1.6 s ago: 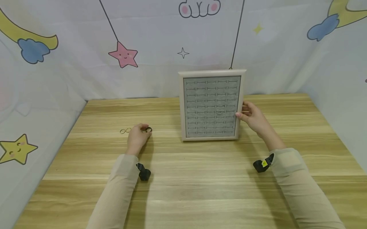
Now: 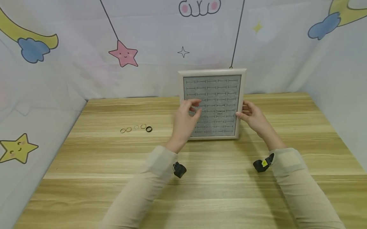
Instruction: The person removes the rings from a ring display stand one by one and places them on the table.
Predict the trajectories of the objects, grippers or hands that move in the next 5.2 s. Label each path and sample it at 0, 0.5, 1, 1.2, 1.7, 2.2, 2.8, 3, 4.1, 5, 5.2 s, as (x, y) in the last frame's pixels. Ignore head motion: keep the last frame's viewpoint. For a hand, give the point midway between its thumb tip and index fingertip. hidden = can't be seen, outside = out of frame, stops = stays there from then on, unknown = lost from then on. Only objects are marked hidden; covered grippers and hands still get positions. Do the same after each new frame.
silver ring: (220, 113) (220, 113) (220, 113) (220, 113) (220, 113) (220, 113) (220, 114) (220, 114) (213, 112) (173, 103) (161, 107)
left hand: (198, 106) (212, 112) (215, 113) (217, 114) (218, 114) (217, 115) (217, 116) (216, 116) (210, 115) (172, 103) (160, 106)

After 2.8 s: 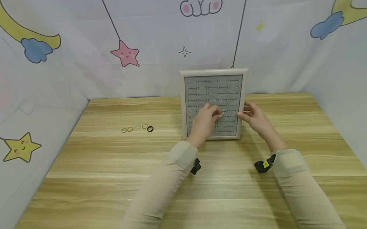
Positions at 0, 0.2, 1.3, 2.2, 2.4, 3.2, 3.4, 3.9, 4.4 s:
silver ring: (221, 114) (221, 114) (214, 112) (174, 103) (162, 107) (119, 124) (115, 129) (117, 132) (117, 132)
left hand: (218, 116) (217, 116) (211, 115) (173, 103) (161, 106) (118, 122) (115, 127) (115, 131) (115, 131)

